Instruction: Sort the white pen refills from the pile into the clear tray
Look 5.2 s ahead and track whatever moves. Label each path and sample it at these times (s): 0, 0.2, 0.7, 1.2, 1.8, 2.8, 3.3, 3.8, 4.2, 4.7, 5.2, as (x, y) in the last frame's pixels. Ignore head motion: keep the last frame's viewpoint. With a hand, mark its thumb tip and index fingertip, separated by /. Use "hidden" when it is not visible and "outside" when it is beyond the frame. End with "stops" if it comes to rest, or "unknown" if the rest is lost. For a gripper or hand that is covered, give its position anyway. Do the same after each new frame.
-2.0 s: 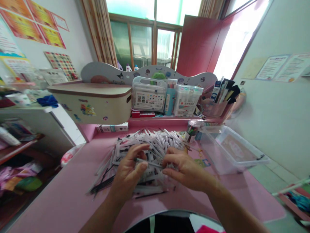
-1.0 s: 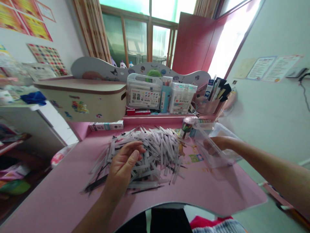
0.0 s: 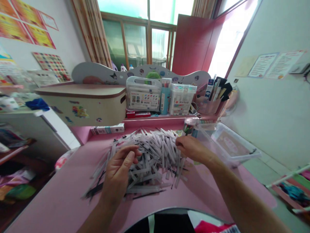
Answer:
white translucent pen barrel: hidden hidden (171, 135) (125, 151) (118, 147) (118, 147) (132, 151) (130, 149) stops
left hand: (133, 152)/(136, 149) (133, 152)/(137, 149) (136, 153)/(138, 148) (121, 145)/(126, 148) (121, 144)/(119, 144) (125, 144)/(123, 144) (140, 152)/(137, 151) (129, 151)/(131, 146) (130, 151)/(131, 146) (131, 151)/(132, 147) (133, 150)/(132, 146)
right hand: (179, 147)/(178, 150) (176, 148)/(178, 152) (173, 144)/(174, 148) (161, 152)/(158, 152) (164, 152)/(163, 154) (170, 151)/(172, 152) (162, 157)/(166, 158) (173, 138)/(169, 138) (172, 137)/(167, 137) (171, 138)/(167, 137) (170, 135)/(166, 134)

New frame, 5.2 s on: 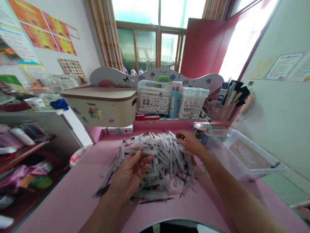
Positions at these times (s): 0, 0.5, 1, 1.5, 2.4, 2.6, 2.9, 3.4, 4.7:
white translucent pen barrel: (140, 151) (142, 154) (143, 155) (143, 156) (143, 157) (143, 156) (143, 157) (115, 152) (160, 148)
left hand: (142, 153)/(141, 149) (149, 154)/(147, 151) (150, 155)/(148, 152) (151, 156)/(150, 153) (152, 158)/(151, 155) (152, 158)/(151, 156) (152, 158)/(151, 156) (115, 146)/(120, 150) (118, 181)/(121, 180)
right hand: (179, 140)/(175, 138) (165, 154)/(165, 150) (165, 154)/(164, 152) (165, 156)/(165, 152) (168, 153)/(168, 161) (167, 154)/(166, 157) (166, 154)/(166, 162) (164, 161)/(162, 161) (164, 159)/(161, 156)

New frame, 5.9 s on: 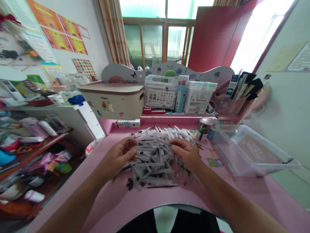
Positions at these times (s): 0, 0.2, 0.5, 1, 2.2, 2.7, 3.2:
white translucent pen barrel: (162, 143) (161, 143) (159, 145) (160, 146) (163, 159) (240, 125) hidden
left hand: (138, 150)/(137, 147) (147, 145)/(146, 141) (147, 144)/(149, 142) (149, 147)/(150, 143) (147, 154)/(150, 150) (131, 145)/(134, 141) (131, 146)/(133, 141)
right hand: (171, 147)/(168, 145) (172, 147)/(168, 146) (171, 147)/(167, 147) (171, 149)/(167, 149) (176, 162)/(173, 167) (246, 135)/(249, 138) unknown

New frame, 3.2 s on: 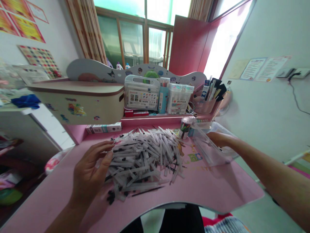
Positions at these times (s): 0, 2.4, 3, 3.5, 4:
left hand: (110, 153)/(113, 147) (114, 156)/(116, 149) stops

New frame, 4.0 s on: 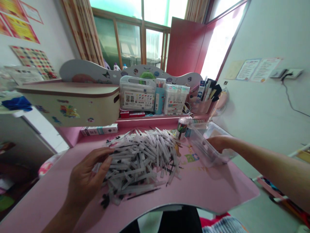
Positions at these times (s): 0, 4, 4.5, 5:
right hand: (205, 155)/(200, 152) (199, 144)/(192, 143) (192, 129)/(190, 131) (169, 157)/(166, 152)

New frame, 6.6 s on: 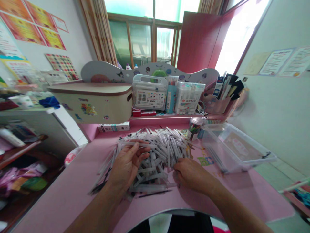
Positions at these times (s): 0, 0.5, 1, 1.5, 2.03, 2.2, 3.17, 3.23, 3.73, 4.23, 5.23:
white translucent pen barrel: (137, 144) (136, 143) (137, 144) (142, 147) (162, 161) (163, 162) (180, 142) (180, 142) (179, 139) (183, 141) (186, 146)
thin black ink refill: hidden (171, 143) (169, 150) (165, 154) hidden hidden hidden hidden hidden hidden hidden
left hand: (141, 142)/(142, 142) (136, 140)/(138, 141) (137, 142)/(138, 142) (144, 145)/(144, 145) (164, 161)/(165, 159) (165, 161)/(166, 159) (130, 161)/(131, 155) (122, 167)/(124, 163) (113, 190)/(122, 191) unknown
right hand: (178, 172)/(178, 176) (189, 155)/(190, 154) (187, 158)/(186, 156) (188, 161)/(183, 158) (183, 161)/(172, 161) (184, 163)/(172, 161) (198, 146)/(185, 141) (197, 145)/(185, 141) (190, 147)/(187, 142) (189, 145)/(186, 143) (179, 151)/(180, 146)

